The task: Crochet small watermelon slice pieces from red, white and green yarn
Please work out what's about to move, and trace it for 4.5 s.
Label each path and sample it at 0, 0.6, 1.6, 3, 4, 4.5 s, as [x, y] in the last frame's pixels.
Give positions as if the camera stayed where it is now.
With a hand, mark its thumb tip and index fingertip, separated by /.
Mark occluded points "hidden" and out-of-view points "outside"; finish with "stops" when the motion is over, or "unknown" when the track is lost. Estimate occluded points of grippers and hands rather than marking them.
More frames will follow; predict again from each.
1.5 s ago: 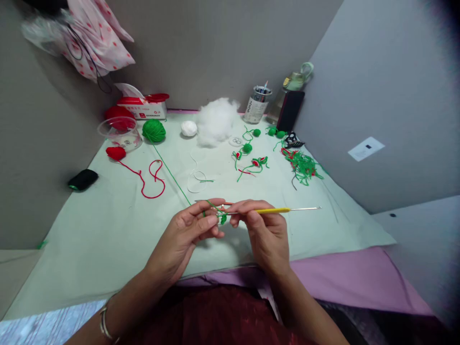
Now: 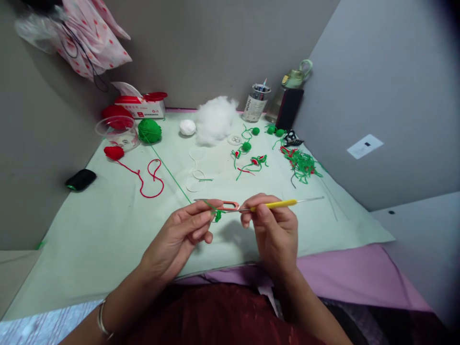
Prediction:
yellow-handled crochet hook: [276, 204] [275, 229] [280, 210] [271, 215] [264, 252] [269, 220]
left hand: [219, 212]/[223, 205] [222, 213]/[223, 197] [218, 211]/[222, 203] [219, 213]/[225, 200] [216, 210]/[214, 192] [226, 216]/[224, 194]
right hand: [257, 205]/[248, 206] [244, 224]/[231, 217] [255, 208]/[244, 209] [242, 209]/[233, 210] [230, 228]/[216, 222] [239, 214]/[228, 214]

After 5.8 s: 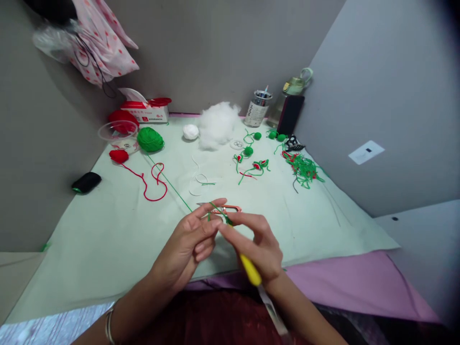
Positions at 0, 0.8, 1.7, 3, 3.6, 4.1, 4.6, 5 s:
yellow-handled crochet hook: [250, 269] [274, 220] [264, 217] [266, 216] [271, 215] [273, 214] [272, 226] [232, 268]
green and white crochet piece: [226, 220] [229, 222] [223, 223] [221, 229] [222, 225] [218, 225] [222, 224] [218, 220]
left hand: [226, 216]/[226, 200] [234, 222]/[225, 191] [228, 223]/[224, 196] [223, 222]/[225, 206] [223, 222]/[220, 198] [218, 221]/[225, 211] [224, 218]/[222, 198] [220, 217]/[218, 196]
right hand: [228, 234]/[220, 227] [244, 216]/[237, 214] [240, 216]/[232, 216] [244, 217]/[234, 219] [246, 216]/[233, 218] [256, 212]/[244, 215] [242, 219]/[232, 221] [222, 239]/[207, 235]

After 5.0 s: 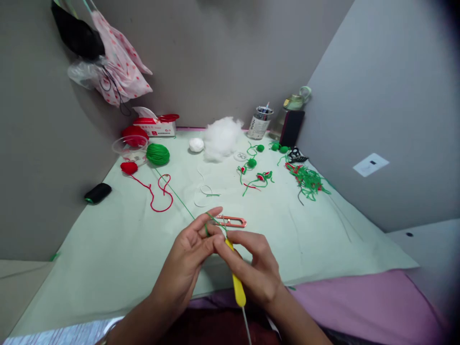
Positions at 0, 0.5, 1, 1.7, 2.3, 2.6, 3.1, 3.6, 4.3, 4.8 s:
yellow-handled crochet hook: [237, 284] [253, 278] [276, 228] [264, 244] [260, 238] [261, 238] [260, 234] [258, 228] [259, 229] [262, 232]
green and white crochet piece: [223, 233] [225, 231] [225, 241] [228, 245] [227, 239] [227, 237] [227, 235] stops
left hand: [225, 230]/[222, 208] [229, 233]/[229, 211] [225, 233]/[231, 217] [232, 238]/[236, 220] [229, 233]/[229, 215] [233, 241]/[227, 212] [230, 236]/[229, 215] [230, 235]/[229, 215] [229, 235]/[226, 214] [230, 238]/[228, 218]
right hand: [226, 252]/[212, 248] [231, 246]/[223, 237] [257, 226]/[247, 230] [235, 237]/[228, 235] [227, 233]/[230, 231] [228, 231]/[231, 230] [228, 229]/[232, 228] [231, 226]/[234, 223] stops

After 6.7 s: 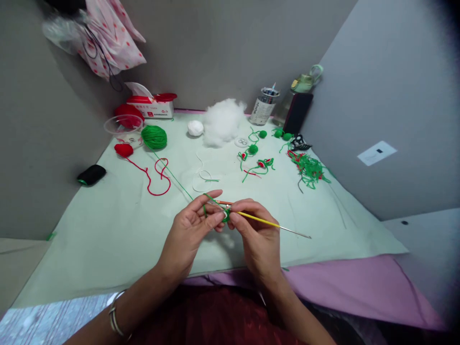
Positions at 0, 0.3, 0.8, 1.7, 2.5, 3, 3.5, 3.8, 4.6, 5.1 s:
yellow-handled crochet hook: [260, 220] [266, 223] [247, 264] [274, 220] [248, 259] [278, 211] [282, 210] [270, 239] [270, 247] [286, 212]
right hand: [230, 212]/[231, 211] [237, 213]/[230, 209] [229, 231]/[215, 223] [244, 212]/[236, 211] [230, 223]/[218, 218] [249, 210]/[237, 211] [254, 210]/[239, 209] [240, 220]/[229, 214] [238, 224]/[227, 217] [257, 209]/[245, 208]

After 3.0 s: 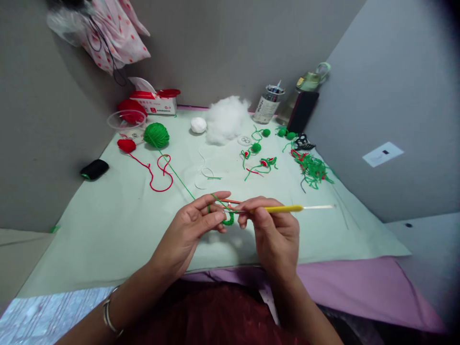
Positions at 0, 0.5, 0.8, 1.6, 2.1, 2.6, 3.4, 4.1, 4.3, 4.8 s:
yellow-handled crochet hook: [282, 209] [287, 209] [274, 237] [274, 245] [290, 210] [281, 204] [276, 241] [289, 209] [283, 204] [276, 245]
right hand: [253, 208]/[240, 209] [258, 208]/[243, 207] [243, 217]/[233, 211] [241, 222]/[230, 214] [260, 207]/[248, 205] [259, 205]/[248, 207] [243, 221]/[232, 214] [261, 204]/[250, 204] [264, 203]/[252, 209] [240, 226]/[229, 219]

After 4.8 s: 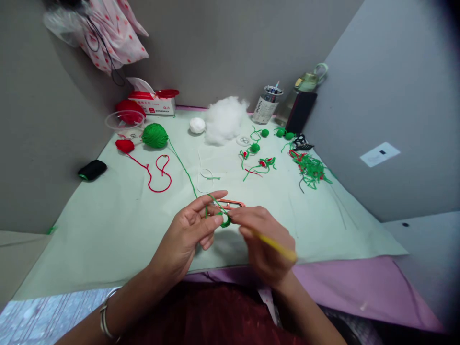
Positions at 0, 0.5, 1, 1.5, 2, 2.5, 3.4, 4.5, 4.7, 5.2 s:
yellow-handled crochet hook: [275, 245] [262, 240] [274, 220] [258, 259] [270, 234] [281, 206] [275, 246] [278, 204] [249, 267] [255, 259]
left hand: [229, 214]/[229, 193] [232, 217]/[226, 189] [233, 219]/[236, 200] [228, 213]/[233, 198] [230, 214]/[235, 198] [232, 217]/[237, 200] [227, 214]/[233, 199] [230, 219]/[235, 203] [230, 215]/[232, 195] [233, 215]/[231, 191]
right hand: [239, 226]/[227, 219] [232, 220]/[224, 212] [245, 213]/[235, 213] [234, 228]/[224, 222] [241, 218]/[230, 213] [255, 208]/[242, 210] [239, 226]/[230, 219] [260, 207]/[244, 210] [229, 231]/[218, 226] [232, 224]/[223, 218]

